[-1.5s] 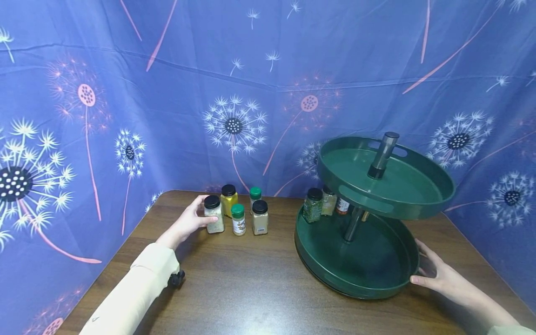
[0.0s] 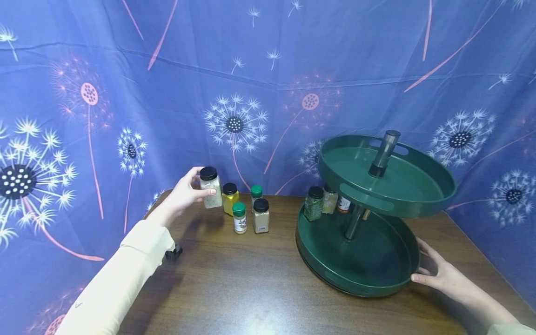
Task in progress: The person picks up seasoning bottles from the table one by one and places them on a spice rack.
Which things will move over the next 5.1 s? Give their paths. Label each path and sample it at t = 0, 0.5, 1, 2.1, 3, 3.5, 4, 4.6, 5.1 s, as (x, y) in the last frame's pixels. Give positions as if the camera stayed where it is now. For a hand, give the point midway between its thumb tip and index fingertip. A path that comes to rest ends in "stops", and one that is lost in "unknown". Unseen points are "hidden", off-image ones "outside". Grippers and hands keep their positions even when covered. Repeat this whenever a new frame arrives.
black-capped jar of white seasoning: (211, 188) (217, 178) (236, 175) (282, 180) (304, 194) (311, 202) (312, 209) (310, 215) (309, 216)
left hand: (216, 182) (222, 170) (242, 167) (290, 172) (313, 187) (320, 195) (321, 205) (319, 210) (318, 210)

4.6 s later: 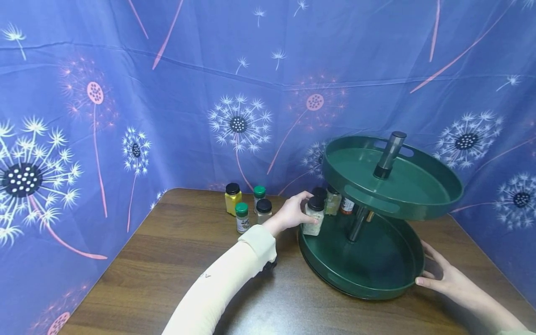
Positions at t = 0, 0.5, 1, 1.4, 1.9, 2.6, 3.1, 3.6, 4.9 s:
left hand: (323, 211) (321, 211) (322, 211) (321, 206) (312, 194) (287, 186) (262, 186) (248, 196) (246, 212)

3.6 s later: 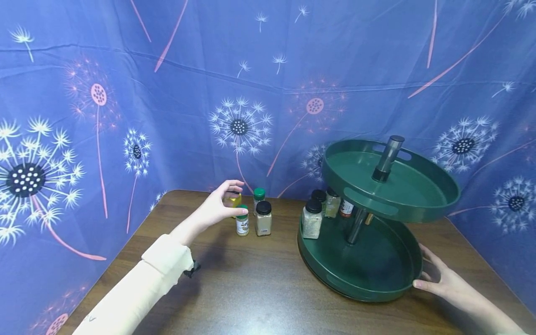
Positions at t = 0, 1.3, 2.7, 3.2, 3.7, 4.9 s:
green-capped bottle with white label: (242, 221) (242, 220) (243, 220) (243, 218) (242, 211) (253, 186)
left hand: (249, 198) (246, 214) (247, 216) (247, 214) (247, 205) (259, 180)

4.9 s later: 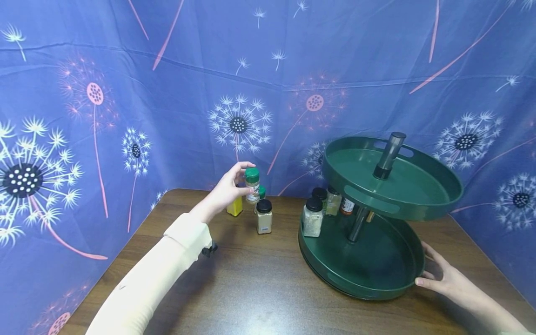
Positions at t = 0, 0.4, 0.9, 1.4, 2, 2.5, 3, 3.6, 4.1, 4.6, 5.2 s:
green-capped bottle with white label: (252, 185) (263, 185) (281, 185) (294, 191) (309, 207) (318, 222) (317, 228) (313, 232) (315, 236) stops
left hand: (259, 178) (270, 177) (288, 176) (303, 181) (319, 199) (327, 214) (326, 221) (323, 226) (324, 233) (324, 233) (321, 228)

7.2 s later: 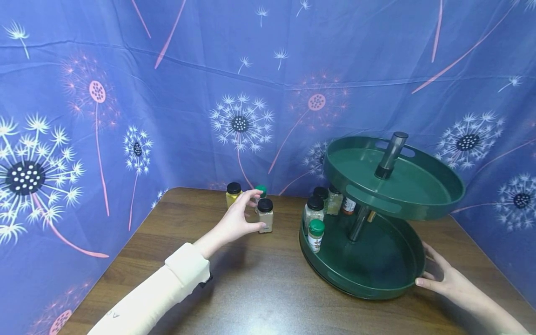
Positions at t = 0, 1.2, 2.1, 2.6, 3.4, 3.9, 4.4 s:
black-capped jar of beige powder: (265, 216) (265, 215) (266, 216) (265, 215) (263, 214) (266, 210) (272, 206)
left hand: (267, 209) (268, 211) (269, 211) (268, 211) (266, 208) (268, 203) (276, 198)

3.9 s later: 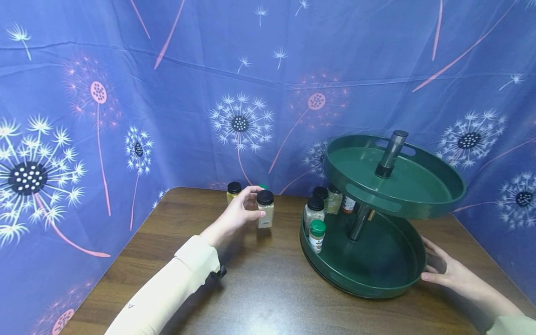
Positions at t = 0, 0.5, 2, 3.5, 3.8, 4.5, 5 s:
black-capped jar of beige powder: (265, 209) (272, 205) (329, 225) (343, 253) (342, 253) (338, 253) (338, 253)
left hand: (269, 203) (276, 198) (336, 215) (350, 248) (348, 248) (344, 248) (339, 248)

